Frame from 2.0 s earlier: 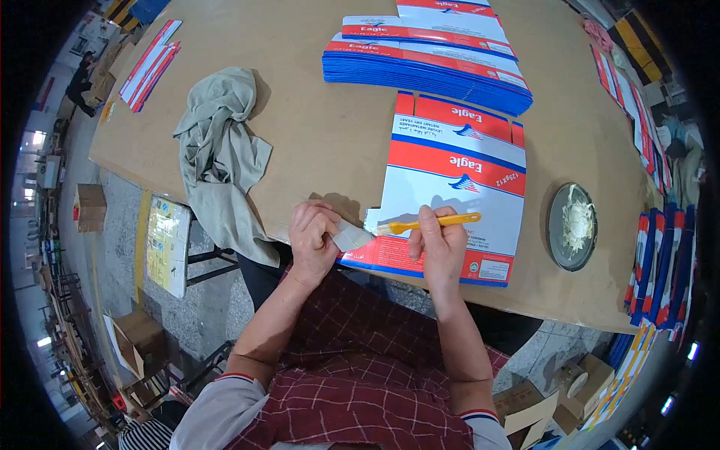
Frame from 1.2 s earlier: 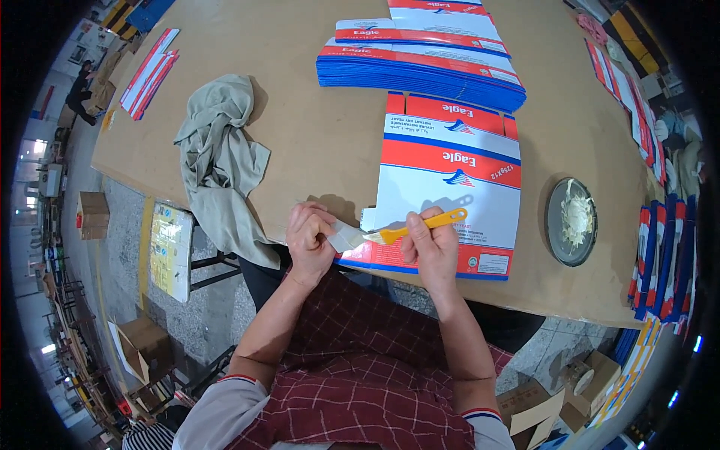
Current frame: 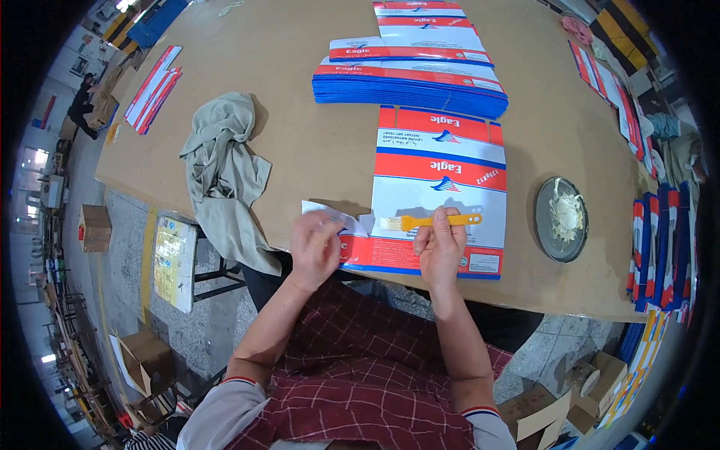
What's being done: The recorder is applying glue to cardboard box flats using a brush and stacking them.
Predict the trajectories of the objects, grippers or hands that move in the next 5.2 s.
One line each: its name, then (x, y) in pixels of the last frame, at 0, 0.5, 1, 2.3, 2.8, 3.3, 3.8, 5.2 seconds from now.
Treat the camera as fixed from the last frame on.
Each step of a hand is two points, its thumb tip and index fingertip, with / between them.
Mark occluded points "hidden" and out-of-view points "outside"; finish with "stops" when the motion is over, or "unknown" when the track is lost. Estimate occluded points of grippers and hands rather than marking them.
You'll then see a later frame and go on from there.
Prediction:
yellow glue brush: (432, 222) (457, 215) (487, 251) (428, 219) (427, 227) (435, 232) (437, 226) (395, 243)
Eagle printed box flat: (428, 35) (428, 35) (423, 37) (428, 190) (425, 186) (430, 193) (431, 187) (426, 183)
left hand: (333, 235)/(339, 220) (343, 181)/(343, 166) (362, 104)/(359, 75) (333, 268)/(336, 244) (331, 236)/(337, 209) (345, 232)/(346, 207) (349, 232)/(354, 208) (322, 227)/(316, 235)
right hand: (444, 207)/(438, 222) (475, 208)/(465, 211) (509, 244)/(494, 246) (439, 207)/(436, 209) (440, 214)/(434, 223) (444, 220)/(445, 222) (444, 217)/(445, 219) (384, 239)/(390, 243)

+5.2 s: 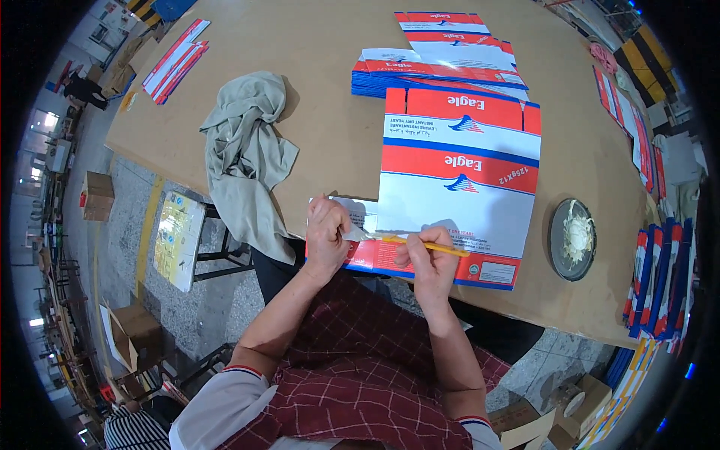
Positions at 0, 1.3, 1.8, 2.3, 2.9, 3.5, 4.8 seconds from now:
yellow glue brush: (420, 244) (413, 229) (403, 224) (412, 219) (418, 230) (411, 228) (457, 206)
left hand: (345, 220)/(340, 227) (348, 224)/(340, 229) (349, 223)/(339, 230) (348, 222)/(339, 232) (343, 225)/(338, 230) (339, 225)/(335, 231) (375, 225)/(373, 198)
right hand: (410, 239)/(414, 244) (397, 225)/(405, 232) (387, 223)/(397, 229) (398, 218)/(406, 225) (403, 225)/(407, 237) (404, 219)/(406, 235) (475, 200)/(468, 203)

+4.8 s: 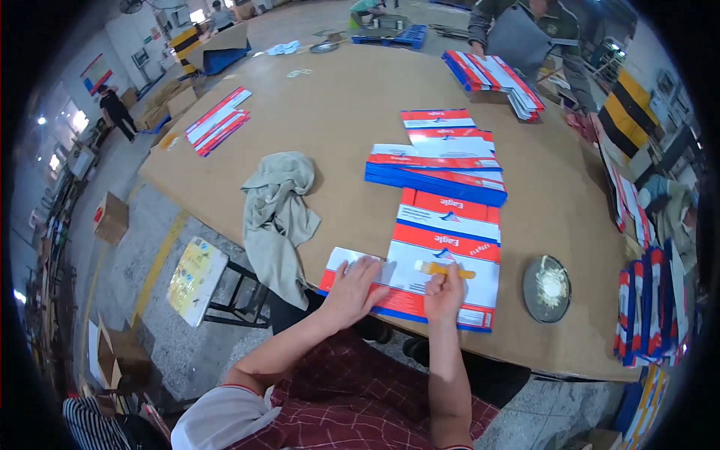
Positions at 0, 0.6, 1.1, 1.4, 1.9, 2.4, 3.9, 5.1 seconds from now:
yellow glue brush: (446, 270) (494, 326) (485, 337) (445, 286) (439, 281) (415, 290) (401, 288) (406, 284)
Eagle printed box flat: (443, 144) (443, 149) (440, 231) (436, 259) (436, 253) stops
left hand: (379, 282)/(379, 261) (412, 190)/(410, 167) (340, 278)/(351, 257) (354, 308)/(356, 287) (361, 277)/(369, 258) (343, 286)/(348, 282) (346, 284)/(346, 283) (346, 283)/(342, 285)
right hand: (460, 264)/(454, 267) (508, 322)/(498, 325) (498, 323)/(494, 321) (453, 278)/(449, 282) (448, 273)/(445, 278) (411, 287)/(414, 290) (388, 286)/(395, 289) (400, 277)/(403, 288)

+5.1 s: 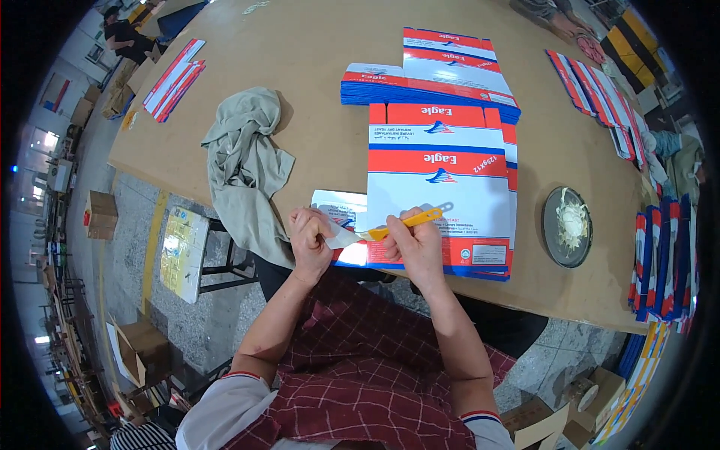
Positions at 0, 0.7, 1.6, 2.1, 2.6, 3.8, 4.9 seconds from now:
yellow glue brush: (401, 225) (407, 224) (404, 228) (403, 230) (406, 231) (416, 232) (444, 209)
left hand: (330, 230)/(325, 234) (332, 229)/(321, 235) (333, 230)/(318, 238) (333, 230)/(317, 240) (331, 230)/(316, 240) (331, 230)/(317, 238) (360, 253)/(363, 230)
right hand: (392, 217)/(398, 230) (405, 214)/(407, 229) (396, 219)/(400, 234) (394, 222)/(399, 238) (397, 223)/(400, 237) (413, 224)/(413, 233) (454, 209)/(440, 202)

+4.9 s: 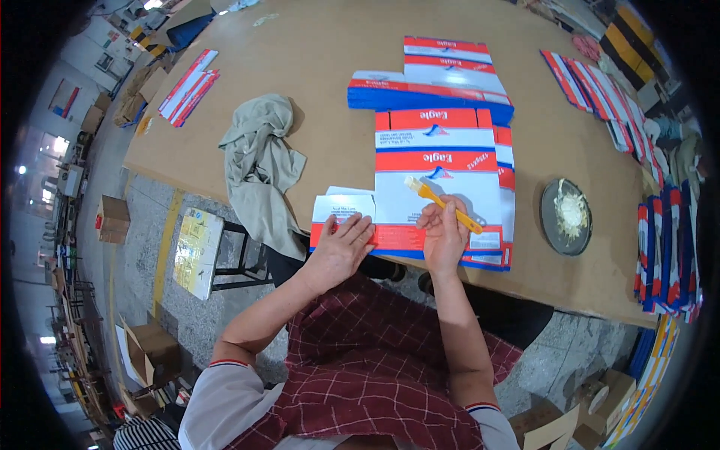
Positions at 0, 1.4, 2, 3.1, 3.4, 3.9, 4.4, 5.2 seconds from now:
yellow glue brush: (444, 205) (456, 204) (453, 201) (455, 200) (458, 203) (459, 208) (504, 272) (475, 236)
Eagle printed box flat: (449, 74) (449, 74) (449, 74) (449, 74) (449, 74) (449, 74) (444, 73) (431, 201)
grey-green cloth: (262, 169) (322, 218) (323, 212) (350, 183) (347, 163) (279, 123) stops
left hand: (368, 249)/(371, 228) (373, 247)/(379, 234) (379, 215)/(385, 199) (376, 217)/(377, 203) (377, 178)/(381, 168) (334, 103)/(328, 79) (401, 117)/(403, 99) (358, 247)/(370, 224)
right hand: (453, 204)/(441, 199) (467, 209)/(458, 200) (464, 206)/(455, 195) (466, 205)/(457, 195) (464, 207)/(460, 198) (456, 205)/(454, 197) (494, 275)/(501, 261) (454, 235)/(467, 227)

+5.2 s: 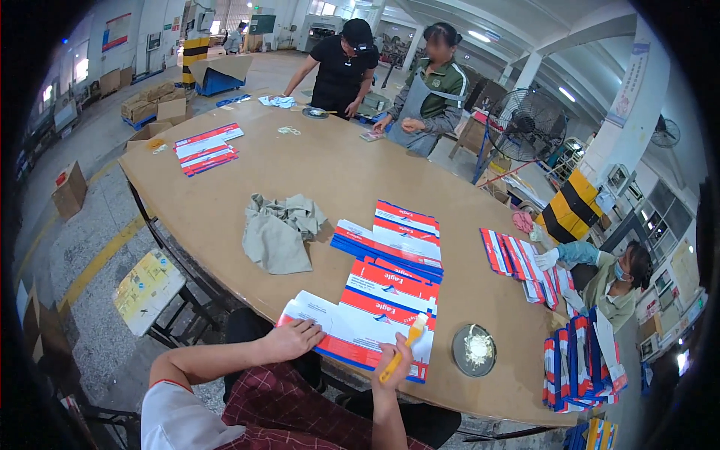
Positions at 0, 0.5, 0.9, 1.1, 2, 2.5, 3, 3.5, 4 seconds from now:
yellow glue brush: (403, 349) (413, 365) (421, 366) (425, 363) (427, 367) (426, 367) (403, 335) stops
Eagle printed box flat: (380, 317) (384, 316) (385, 317) (389, 314) (394, 317) (393, 315) stops
left hand: (307, 345)/(321, 330) (308, 356)/(314, 326) (296, 343)/(304, 324) (300, 338)/(308, 320) (309, 343)/(315, 322) (336, 308)/(341, 297) (332, 317)/(340, 302) (325, 310)/(333, 303) (331, 316)/(338, 311)
right hand: (387, 347)/(398, 342) (395, 363)/(408, 356) (409, 367)/(422, 358) (413, 365)/(426, 356) (414, 367)/(425, 361) (413, 368)/(424, 361) (387, 336)/(396, 329) stops

